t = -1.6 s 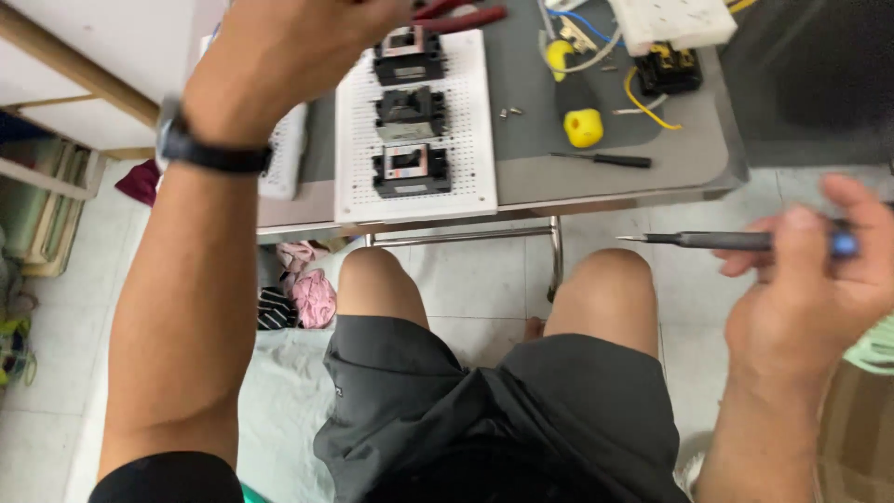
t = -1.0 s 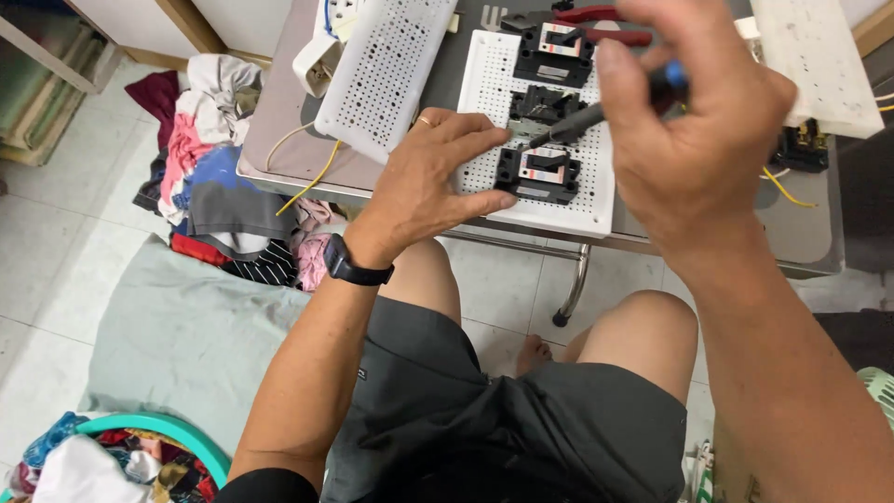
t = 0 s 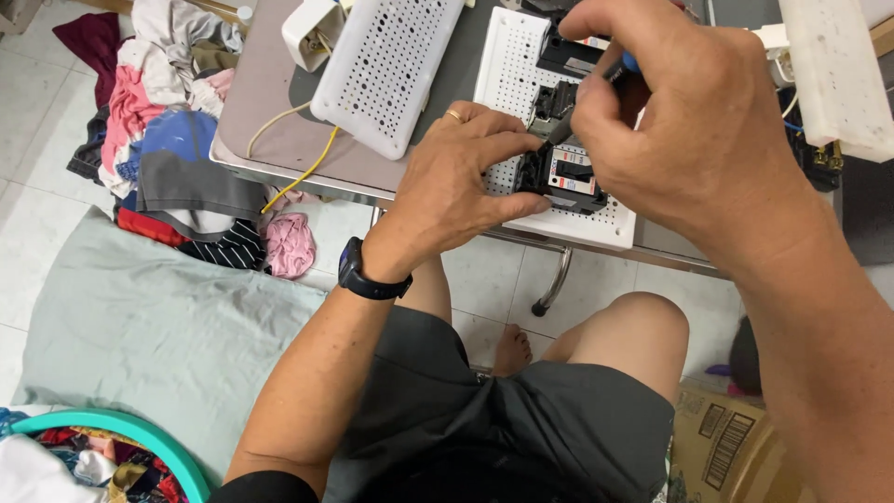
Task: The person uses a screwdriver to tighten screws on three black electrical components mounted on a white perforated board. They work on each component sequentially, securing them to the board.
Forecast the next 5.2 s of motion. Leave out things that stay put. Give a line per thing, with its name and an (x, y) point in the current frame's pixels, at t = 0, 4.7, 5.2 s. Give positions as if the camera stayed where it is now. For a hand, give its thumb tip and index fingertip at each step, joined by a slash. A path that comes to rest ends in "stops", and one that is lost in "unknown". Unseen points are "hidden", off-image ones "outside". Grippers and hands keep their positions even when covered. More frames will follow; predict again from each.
dark grey screwdriver with blue cap: (577, 112) (590, 87) (582, 106)
right hand: (604, 76)/(574, 37) (591, 73)/(562, 59) unknown

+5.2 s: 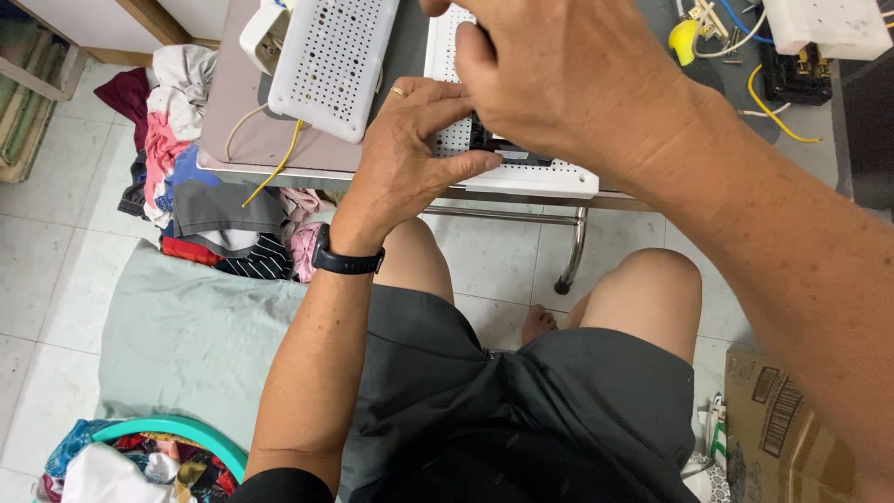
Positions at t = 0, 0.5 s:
dark grey screwdriver with blue cap: (494, 52) (495, 72)

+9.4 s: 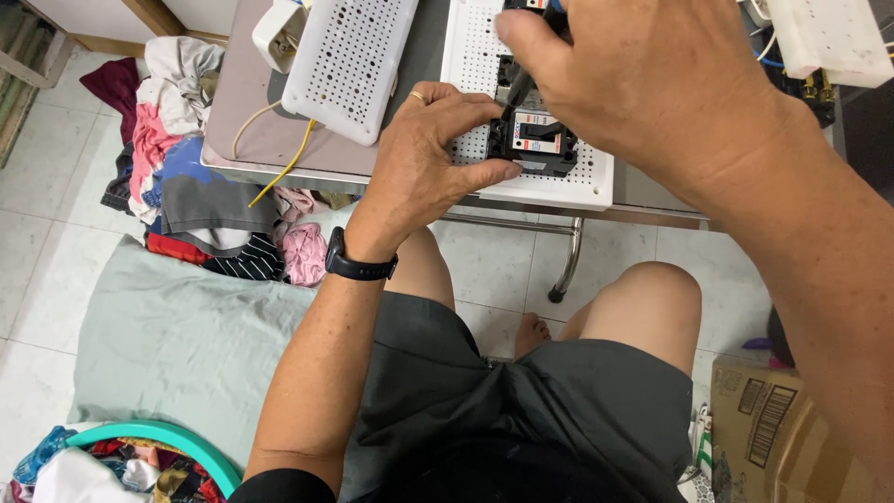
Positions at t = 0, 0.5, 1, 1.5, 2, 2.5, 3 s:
dark grey screwdriver with blue cap: hidden hidden (532, 63) (541, 65) (535, 46) (535, 40) (531, 54)

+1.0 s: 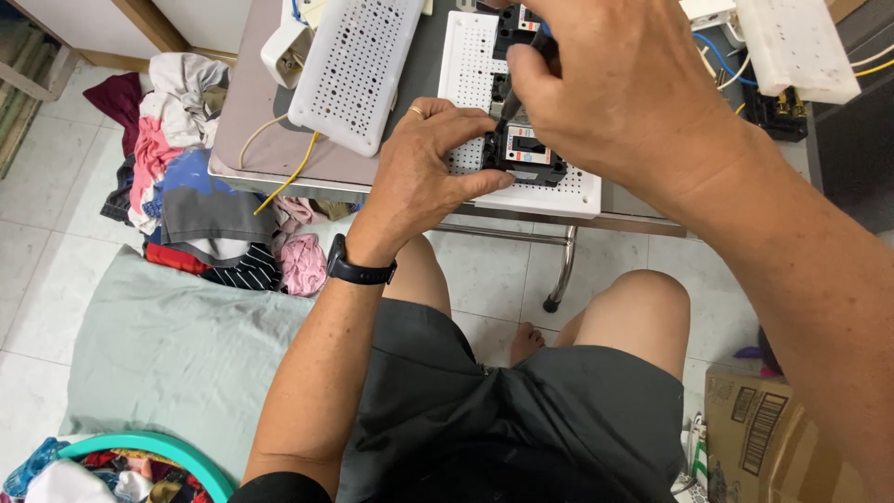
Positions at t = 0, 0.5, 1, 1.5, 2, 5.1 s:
dark grey screwdriver with blue cap: (522, 81) (530, 83) (525, 66) (525, 60) (521, 73) (771, 360)
left hand: (510, 181)/(495, 126) (509, 180)/(496, 125) (510, 181)/(494, 125) (509, 181)/(494, 125) (509, 181)/(495, 129) (527, 31)/(484, 65)
right hand: (546, 39)/(529, 14) (550, 44)/(515, 10) (533, 59)/(482, 4) (525, 54)/(483, 8) (538, 26)/outside (738, 306)/(776, 296)

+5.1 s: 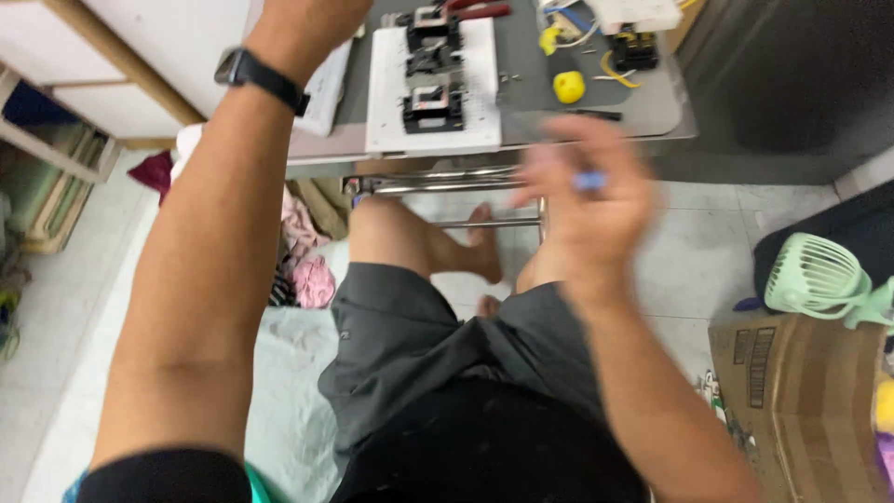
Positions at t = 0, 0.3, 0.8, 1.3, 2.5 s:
dark grey screwdriver with blue cap: (573, 182) (619, 40) (425, 41) (420, 55) (395, 46)
left hand: (398, 19)/(377, 48) (398, 147)/(381, 95) (422, 133)/(410, 95) stops
right hand: (541, 149)/(554, 130) (655, 55)/(647, 51) (427, 13)/(426, 4) (402, 52)/(417, 49) (378, 43)/(382, 38)

